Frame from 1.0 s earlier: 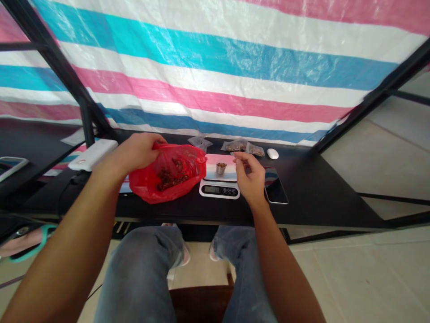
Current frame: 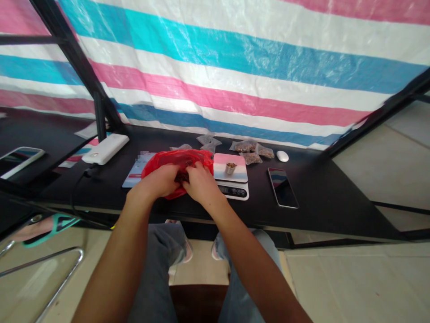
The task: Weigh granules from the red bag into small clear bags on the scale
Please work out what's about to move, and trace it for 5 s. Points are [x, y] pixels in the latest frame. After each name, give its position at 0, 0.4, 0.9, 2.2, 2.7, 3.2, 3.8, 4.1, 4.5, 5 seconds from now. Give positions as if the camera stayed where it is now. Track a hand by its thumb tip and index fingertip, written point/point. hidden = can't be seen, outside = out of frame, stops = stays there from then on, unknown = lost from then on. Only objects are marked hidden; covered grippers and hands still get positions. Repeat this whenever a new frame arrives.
left hand: [178, 184]/[185, 178] [178, 177]/[185, 176] [183, 175]/[187, 173] [188, 176]/[192, 175] [189, 173]/[193, 172] [191, 174]/[194, 173] [192, 175]/[196, 174] [195, 174]/[199, 172] [217, 174]/[221, 173] [234, 161]/[237, 161]
right hand: [185, 180]/[185, 173] [189, 175]/[185, 178] [191, 170]/[186, 171] [231, 162]/[226, 161] [233, 161]/[227, 158] [242, 154]/[236, 151] [244, 156]/[239, 153] [245, 157]/[240, 155] [246, 158]/[242, 155] [240, 161]/[234, 159]

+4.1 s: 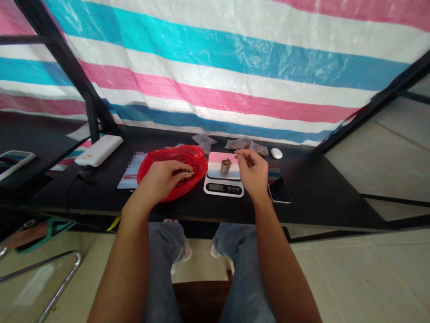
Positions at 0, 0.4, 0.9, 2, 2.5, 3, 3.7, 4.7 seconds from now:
left hand: [190, 173]/[195, 171] [212, 172]/[215, 172] [229, 159]/[231, 160] [227, 161]/[230, 163] [229, 159]/[234, 158] [187, 169]/[189, 171] [193, 166]/[192, 168] [194, 164]/[195, 167]
right hand: [239, 155]/[235, 153] [241, 156]/[236, 154] [234, 159]/[229, 157] [231, 160]/[228, 160] [234, 159]/[229, 158] [239, 155]/[235, 153] [225, 161]/[222, 164] [226, 161]/[223, 163]

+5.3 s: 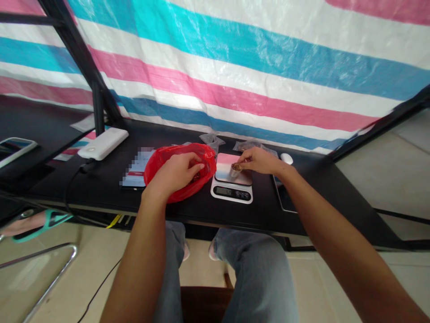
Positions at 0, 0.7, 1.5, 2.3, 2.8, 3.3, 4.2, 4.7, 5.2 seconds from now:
small clear measuring cup: [234, 171] [235, 170] [235, 170] [235, 170] [235, 170] [235, 170] [237, 171] [229, 176] [227, 178]
small clear zip bag: hidden hidden [187, 145] [187, 145] [189, 147] [187, 141] [216, 174] [216, 180] [216, 181]
left hand: [204, 164]/[204, 168] [204, 164]/[203, 167] [219, 161]/[222, 167] [200, 161]/[202, 162] [190, 153]/[189, 139] [188, 144]/[187, 129] [228, 186]/[224, 161] [222, 187]/[220, 163] [222, 187]/[221, 164]
right hand: [234, 167]/[237, 169] [240, 162]/[239, 166] [259, 150]/[258, 144] [258, 161]/[255, 158] [255, 162]/[251, 160] [248, 165]/[244, 162] [235, 177]/[235, 166] [226, 182]/[224, 169] [228, 184]/[218, 170]

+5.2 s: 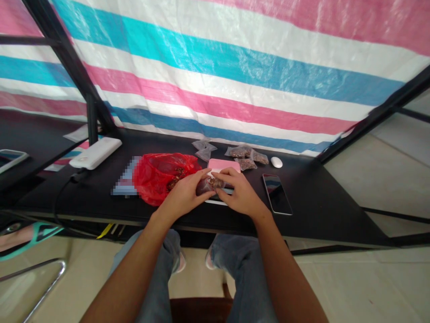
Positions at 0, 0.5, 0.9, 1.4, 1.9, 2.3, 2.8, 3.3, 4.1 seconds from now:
small clear measuring cup: [216, 183] [212, 183] [209, 179] [220, 177] [230, 175] [229, 173] hidden hidden hidden
small clear zip bag: [205, 186] [203, 185] [202, 182] [201, 183] [197, 180] [199, 184] [208, 188] [210, 188] [210, 191]
left hand: [212, 192]/[211, 170] [212, 192]/[210, 168] [210, 187]/[204, 163] [212, 188]/[204, 164] [204, 183]/[197, 161] [208, 179]/[203, 175] [203, 179]/[203, 178] [207, 178]/[207, 181] [210, 179]/[209, 183]
right hand: [218, 189]/[208, 176] [209, 184]/[206, 177] [209, 181]/[208, 163] [216, 179]/[216, 166] [227, 178]/[227, 165] [225, 175]/[228, 162] [221, 181]/[220, 186] [220, 181]/[221, 186] [218, 183]/[218, 189]

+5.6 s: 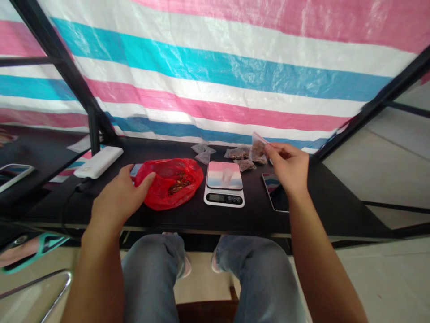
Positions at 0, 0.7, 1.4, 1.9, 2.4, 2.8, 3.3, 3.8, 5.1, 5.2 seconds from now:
red plastic bag of granules: [169, 182] [173, 174] [171, 191] [173, 184] [173, 188] stops
small clear zip bag: [259, 146] [244, 151] stops
left hand: [155, 173]/[134, 167] [157, 163]/[162, 158] [160, 181]/[160, 164] [168, 188]/[172, 186] [172, 205]/[177, 180] [168, 199]/[169, 197] [164, 198]/[167, 199] [174, 196]/[177, 197] [175, 193]/[184, 190] [174, 193]/[182, 192]
right hand: [265, 147]/[265, 146] [203, 153]/[200, 146] [186, 188]/[178, 160] [188, 182]/[184, 184] [189, 197]/[181, 185] [188, 191]/[184, 186] [180, 197]/[177, 190] [179, 195]/[177, 195] [189, 176]/[185, 180] [197, 171]/[192, 174]

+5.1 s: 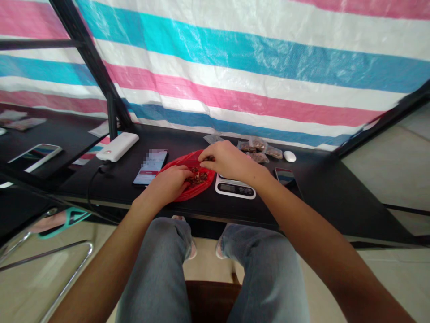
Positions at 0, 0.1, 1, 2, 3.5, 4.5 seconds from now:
left hand: [188, 180]/[196, 178] [187, 180]/[194, 180] [192, 178]/[198, 177] [192, 173]/[195, 175] [239, 156]/[243, 159] [203, 173]/[210, 175]
right hand: [204, 163]/[199, 168] [212, 159]/[207, 162] [238, 159]/[234, 160] [245, 149]/[241, 152] [263, 155]/[256, 166] [260, 157]/[254, 167]

